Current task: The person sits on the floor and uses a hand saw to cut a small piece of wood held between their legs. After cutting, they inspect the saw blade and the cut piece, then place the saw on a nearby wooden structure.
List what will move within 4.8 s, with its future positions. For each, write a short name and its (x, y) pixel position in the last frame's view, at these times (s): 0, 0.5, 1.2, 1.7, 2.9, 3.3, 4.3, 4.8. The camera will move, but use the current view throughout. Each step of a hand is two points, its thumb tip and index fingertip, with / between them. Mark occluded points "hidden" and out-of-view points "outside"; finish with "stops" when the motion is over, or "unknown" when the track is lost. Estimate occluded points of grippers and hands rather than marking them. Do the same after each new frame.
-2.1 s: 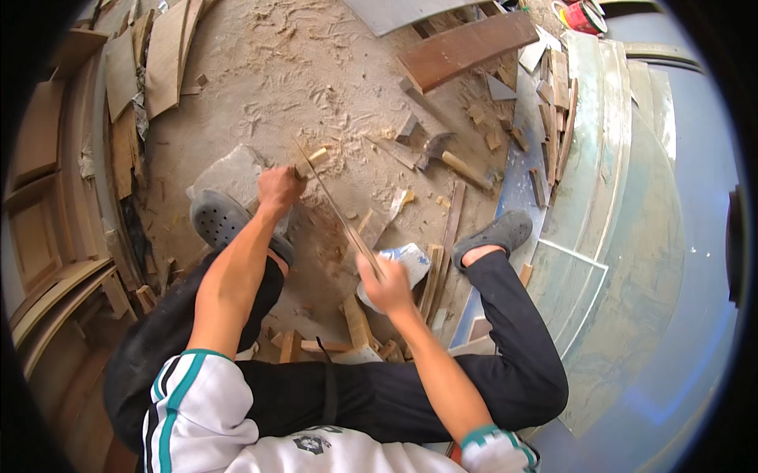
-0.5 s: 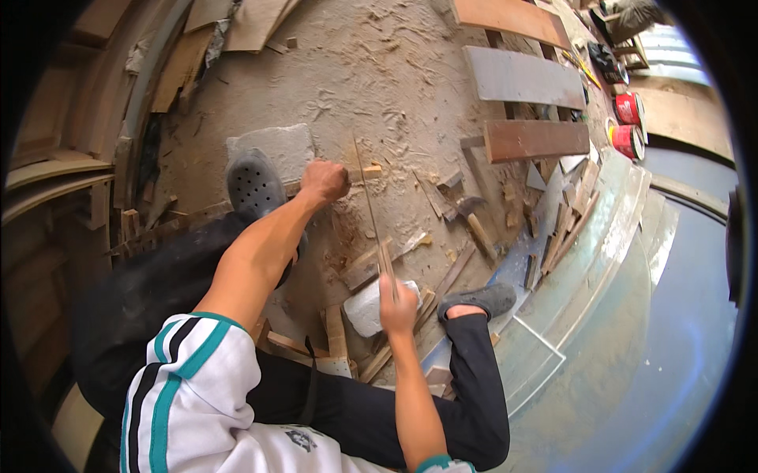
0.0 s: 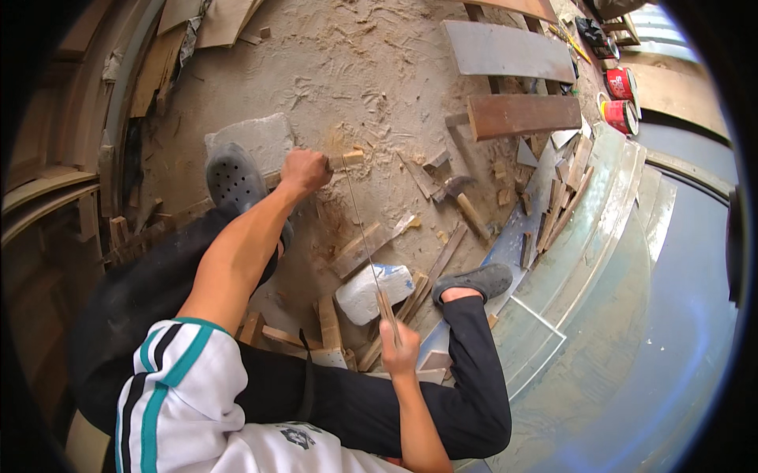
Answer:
hand saw with wooden handle: (373, 270) (358, 210) (361, 233) (356, 179) (359, 209) (356, 189) (363, 218) (355, 182)
right hand: (381, 309)/(382, 319) (365, 256)/(365, 267) (366, 267)/(365, 275) (359, 231)/(360, 241) (368, 268)/(368, 275) (366, 251)/(365, 261) (370, 270)/(371, 275) (359, 233)/(370, 257)

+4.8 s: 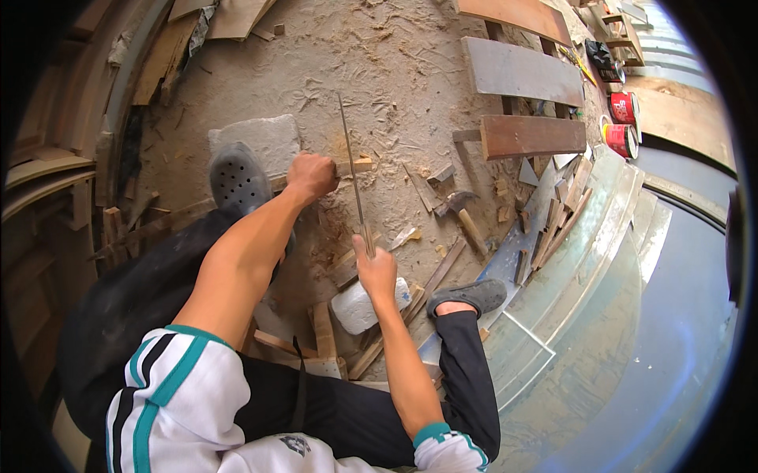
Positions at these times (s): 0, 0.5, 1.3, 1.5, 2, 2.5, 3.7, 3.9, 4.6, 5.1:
hand saw with wooden handle: (356, 192) (360, 212) (360, 218) (355, 172) (362, 205) (369, 244) (356, 193) (364, 220) (354, 182) (359, 208)
right hand: (359, 243)/(367, 268) (371, 261)/(375, 283) (372, 261)/(373, 281) (366, 232)/(370, 256) (367, 247)/(370, 265) (371, 276)/(370, 268) (364, 239)/(362, 263) (374, 269)/(379, 291) (362, 221)/(366, 255) (366, 244)/(369, 274)

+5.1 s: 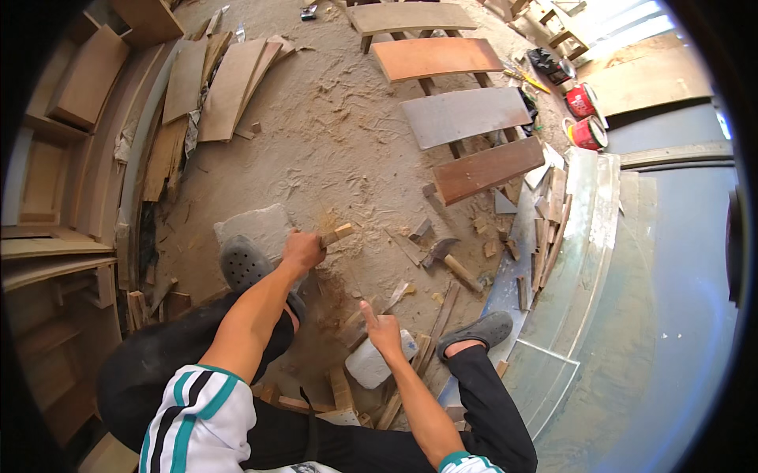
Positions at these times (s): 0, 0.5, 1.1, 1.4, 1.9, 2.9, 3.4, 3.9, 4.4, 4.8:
hand saw with wooden handle: (353, 274) (364, 304) (462, 332) (446, 339) (436, 348) (372, 320) (365, 283) (358, 310) (362, 323) (356, 308)
left hand: (322, 250)/(315, 250) (329, 250)/(322, 242) (350, 250)/(340, 235) (344, 234)/(338, 229) (316, 252)/(314, 237) (316, 253)/(314, 236) (334, 253)/(320, 237) (328, 247)/(321, 244) stops
right hand: (364, 304)/(374, 331) (386, 344)/(388, 367) (495, 383)/(471, 401) (466, 386)/(455, 405) (425, 404)/(444, 413) (379, 382)/(399, 371) (377, 324)/(390, 339) (365, 349)/(376, 358) (371, 367)/(380, 376) (368, 352)/(376, 358)

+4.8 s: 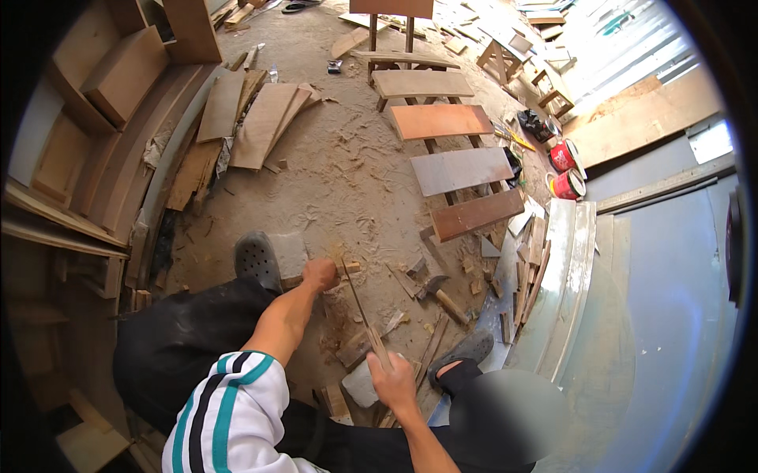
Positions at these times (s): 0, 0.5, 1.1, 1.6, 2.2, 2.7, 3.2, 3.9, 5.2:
right hand: (373, 356)/(379, 365) (375, 351)/(379, 360) (370, 347)/(374, 356) (367, 352)/(372, 359) (365, 340)/(370, 353) (372, 356)/(378, 367) (376, 357)/(380, 366) (370, 365)/(373, 372) (370, 371)/(373, 375)

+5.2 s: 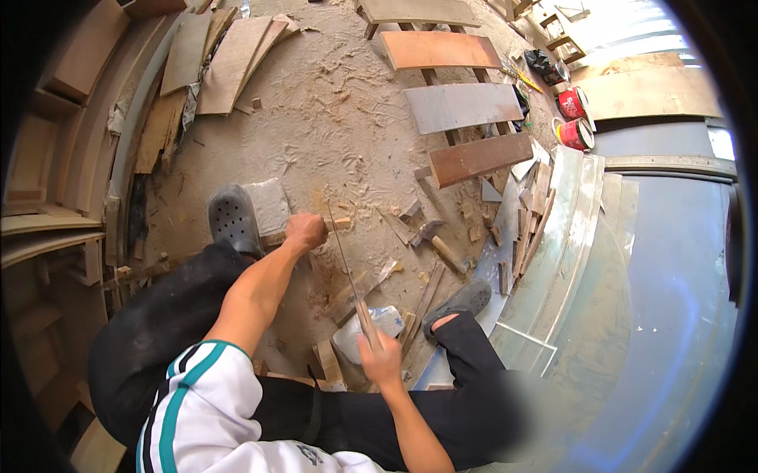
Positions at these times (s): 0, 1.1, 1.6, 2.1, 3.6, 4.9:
hand saw with wooden handle: (353, 287) (358, 309) (350, 270) (358, 300) (353, 286) (355, 281)
right hand: (361, 335)/(364, 338) (364, 350)/(365, 353) (355, 317)/(358, 325) (365, 342)/(368, 347) (360, 335)/(362, 337) (366, 328)/(367, 331)

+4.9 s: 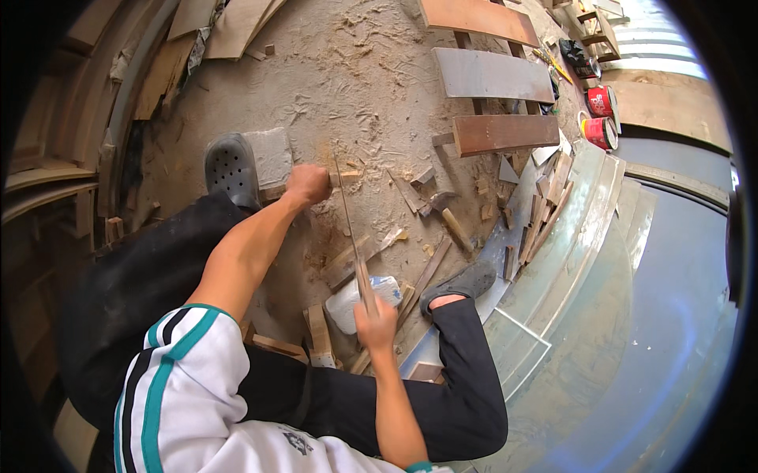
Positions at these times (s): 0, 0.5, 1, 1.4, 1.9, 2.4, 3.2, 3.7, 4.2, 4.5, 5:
hand saw with wooden handle: (354, 246) (353, 230) (357, 264) (354, 255) (356, 282) (351, 236) (354, 245) (353, 263) (350, 217) (346, 214) (351, 242)
right hand: (362, 298)/(362, 302) (361, 287)/(364, 291) (365, 317)/(368, 321) (360, 311)/(362, 312) (360, 328)/(361, 328) (356, 295)/(357, 294) (360, 294)/(362, 298) (360, 308)/(362, 311) (357, 271)/(358, 272) (348, 256)/(348, 273) (364, 285)/(364, 313)

